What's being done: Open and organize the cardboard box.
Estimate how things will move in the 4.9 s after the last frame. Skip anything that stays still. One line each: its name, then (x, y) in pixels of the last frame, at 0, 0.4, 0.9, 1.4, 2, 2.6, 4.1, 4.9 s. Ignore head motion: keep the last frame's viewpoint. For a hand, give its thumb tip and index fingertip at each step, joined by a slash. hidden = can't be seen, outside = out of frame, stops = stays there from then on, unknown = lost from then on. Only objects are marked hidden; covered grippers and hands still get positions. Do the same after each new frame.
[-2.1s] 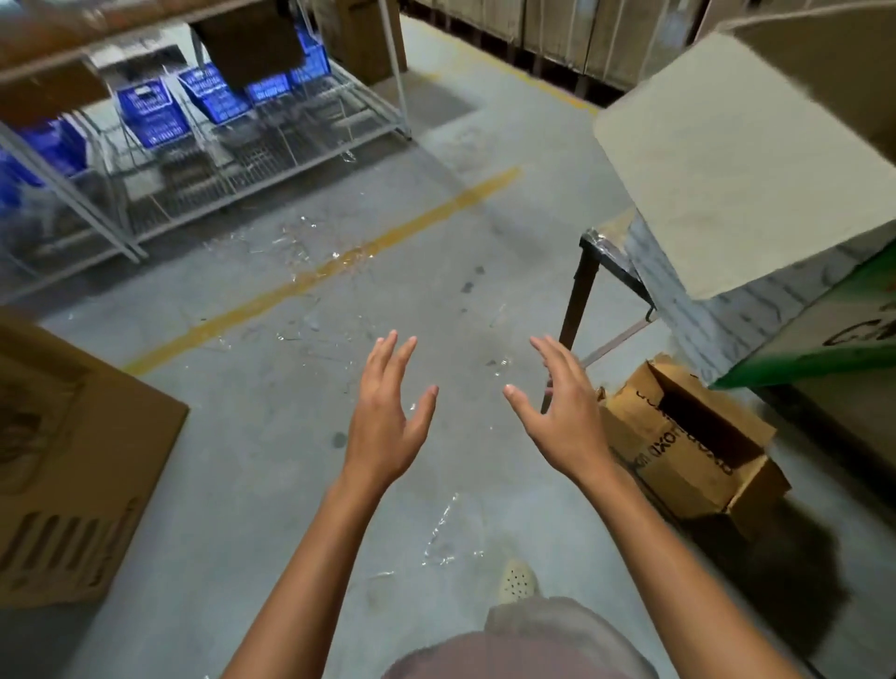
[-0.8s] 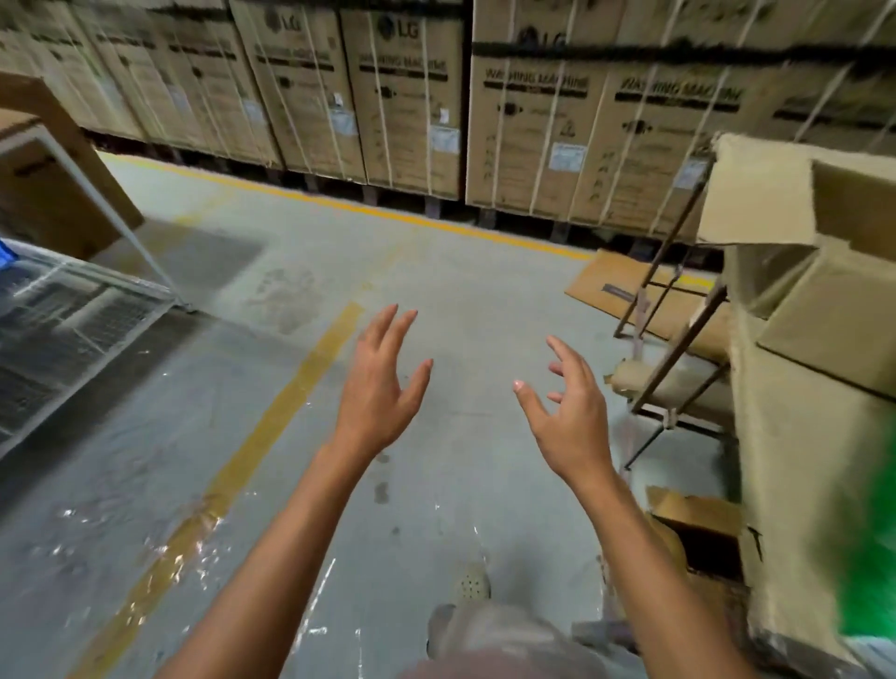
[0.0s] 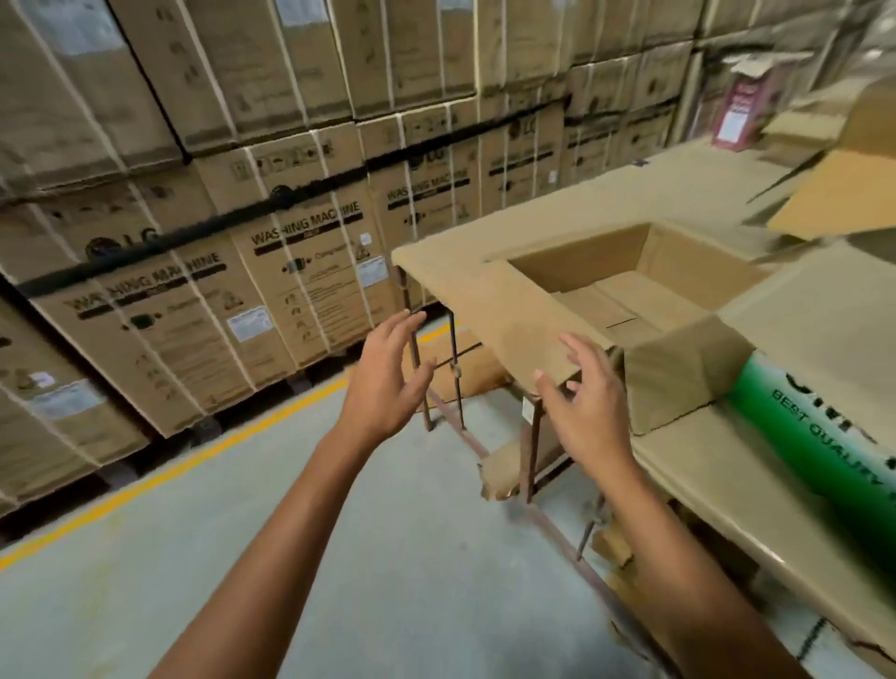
shallow brown cardboard box: (630, 315) (606, 302) (608, 325) (621, 334) (593, 324) (534, 294) hidden hidden
left hand: (431, 357)/(422, 316) (494, 272)/(495, 245) (517, 271)/(516, 280) (522, 271)/(499, 259) (476, 272)/(477, 252) (408, 242)/(410, 228) outside unknown
right hand: (539, 369)/(556, 332) (614, 318)/(636, 300) (632, 322)/(697, 311) (636, 335)/(654, 364) (566, 352)/(605, 374) (513, 294)/(554, 301) unknown

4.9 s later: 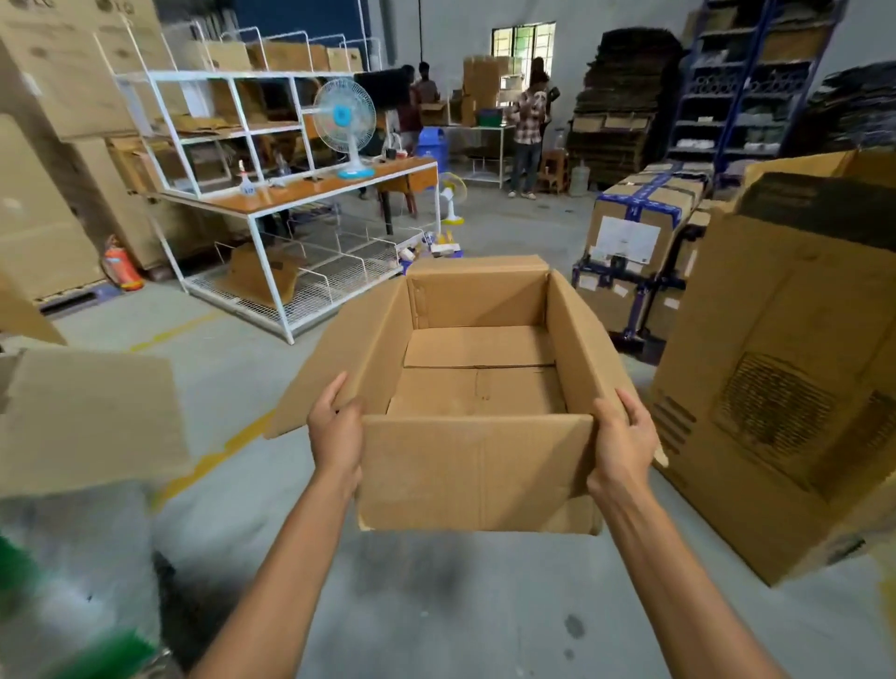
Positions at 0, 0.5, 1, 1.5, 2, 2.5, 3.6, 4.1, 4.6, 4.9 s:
shallow brown cardboard box: (476, 392) (404, 365) (315, 297) (234, 218) (171, 171) (39, 166) outside outside outside outside
left hand: (360, 403)/(346, 373) (323, 367)/(313, 361) (249, 308)/(236, 303) (177, 234)/(154, 215) (119, 188)/(89, 165) outside outside outside outside outside
right hand: (596, 397)/(622, 385) (474, 333)/(488, 335) (376, 276)/(386, 274) (302, 219)/(306, 210) (230, 184)/(229, 173) (101, 171)/(95, 155) outside outside outside outside

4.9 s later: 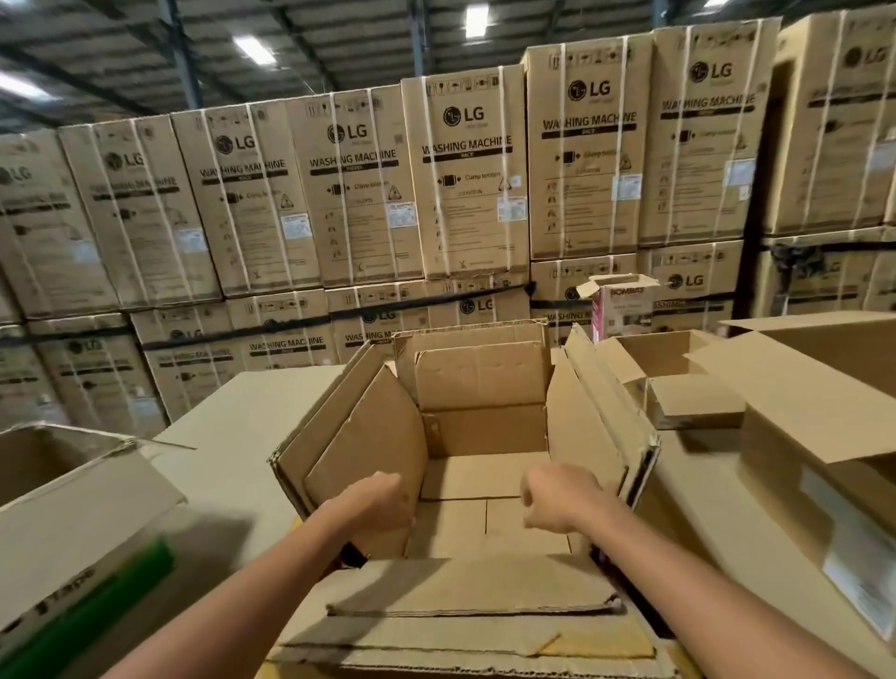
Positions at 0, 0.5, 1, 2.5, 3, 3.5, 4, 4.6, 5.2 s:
green and white printed tape carton: (77, 539) (77, 539) (77, 539) (77, 539) (77, 539) outside (64, 571) (50, 596) outside
left hand: (403, 511)/(399, 513) (465, 562)/(468, 494) (467, 571)/(466, 499) outside outside outside outside outside outside
right hand: (525, 518)/(533, 506) (514, 545)/(501, 477) (521, 563)/(510, 493) outside outside outside outside outside unknown

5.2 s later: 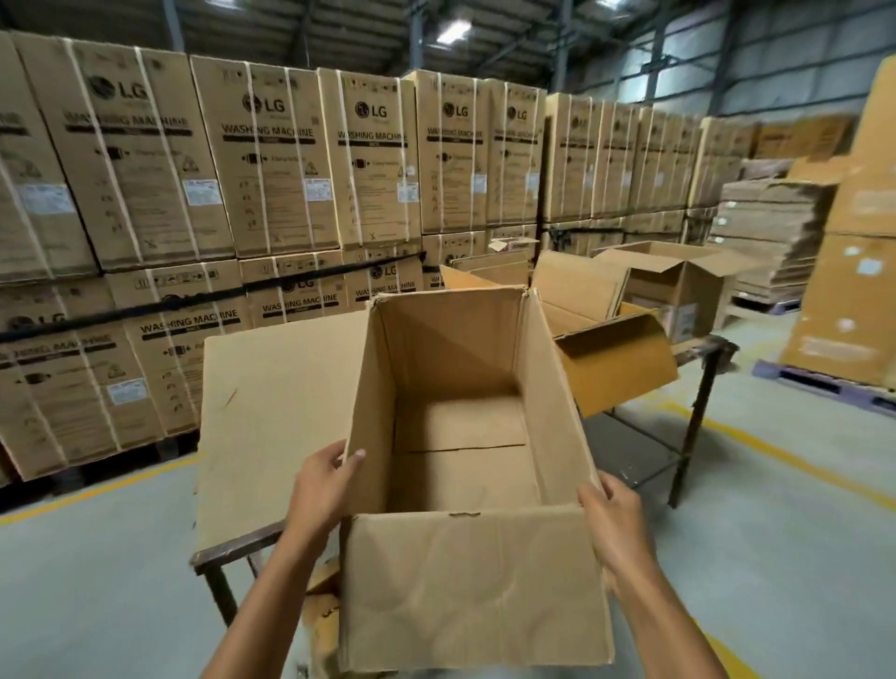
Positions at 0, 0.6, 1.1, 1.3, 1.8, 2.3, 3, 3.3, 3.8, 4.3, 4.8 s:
green and white printed tape carton: (462, 462) (713, 380) (683, 261) (668, 233) (637, 217) (606, 238) (545, 293) (546, 296) (555, 292) (530, 289) (505, 286)
left hand: (362, 454)/(370, 461) (617, 424)/(614, 434) (597, 305)/(572, 280) (591, 276)/(560, 252) (599, 251)/(572, 236) (598, 242)/(577, 225) (541, 286)/(528, 276) (540, 289)/(526, 279) (551, 272)/(543, 274) (510, 237)/(503, 237) (491, 238)/(489, 240)
right hand: (581, 495)/(565, 485) outside (810, 316)/(844, 289) (780, 288)/(812, 261) (737, 249)/(752, 230) (689, 241)/(696, 230) (605, 277)/(607, 266) (610, 276)/(609, 268) (624, 270)/(619, 269) (570, 232)/(565, 234) (538, 237)/(536, 245)

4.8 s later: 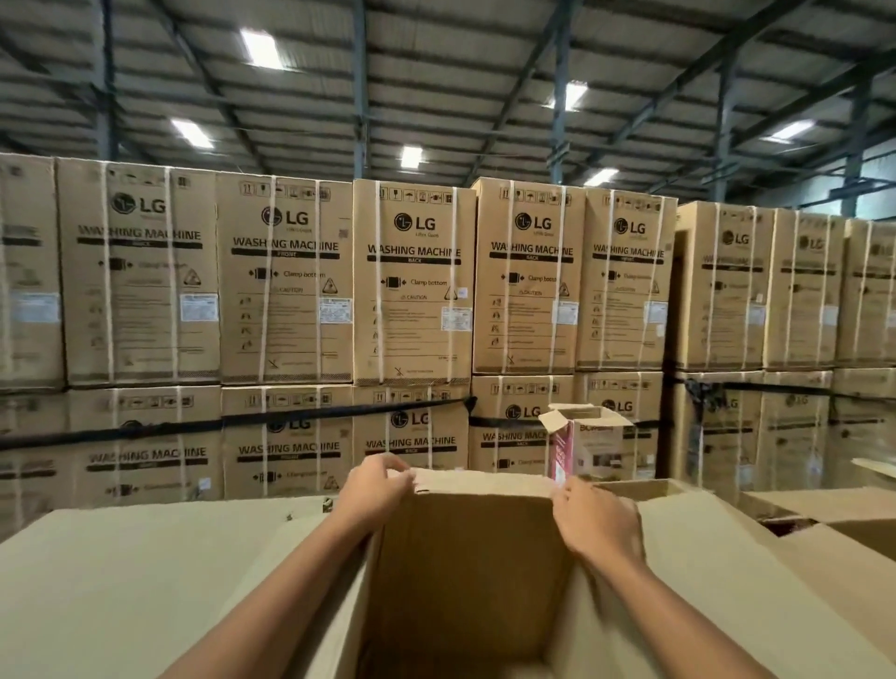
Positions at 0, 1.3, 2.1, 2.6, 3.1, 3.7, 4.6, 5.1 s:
green and white printed tape carton: (469, 588) (454, 612) outside outside stops
brown cardboard box with white shipping labels: (833, 567) (833, 567) (833, 567) (833, 567) (833, 567) (833, 567) (833, 567) outside
left hand: (411, 465)/(410, 468) (375, 542)/(381, 478) outside unknown
right hand: (564, 477)/(561, 492) (529, 527)/(523, 497) outside unknown

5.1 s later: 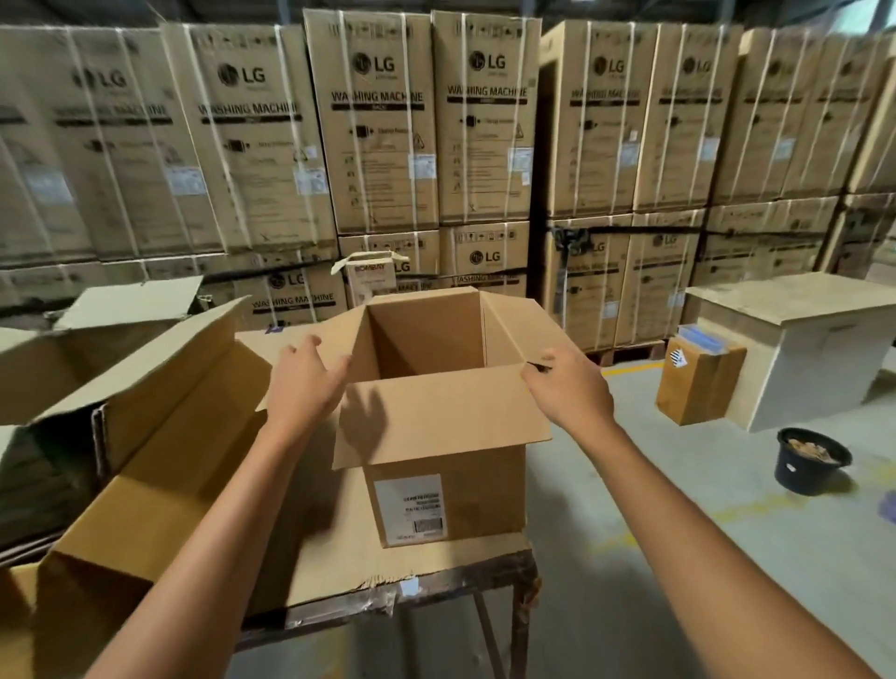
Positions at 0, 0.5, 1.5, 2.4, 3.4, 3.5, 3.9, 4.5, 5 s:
brown cardboard box with white shipping labels: (437, 413) (442, 410) (440, 427) (309, 315) outside outside (32, 336) (50, 349) (59, 383)
left hand: (348, 349)/(319, 338) (344, 364)/(315, 385) (320, 492)/(278, 468) outside outside outside outside outside outside
right hand: (528, 365)/(541, 357) (521, 352)/(537, 367) (546, 501)/(594, 451) (341, 467)/(393, 362) outside outside outside outside outside

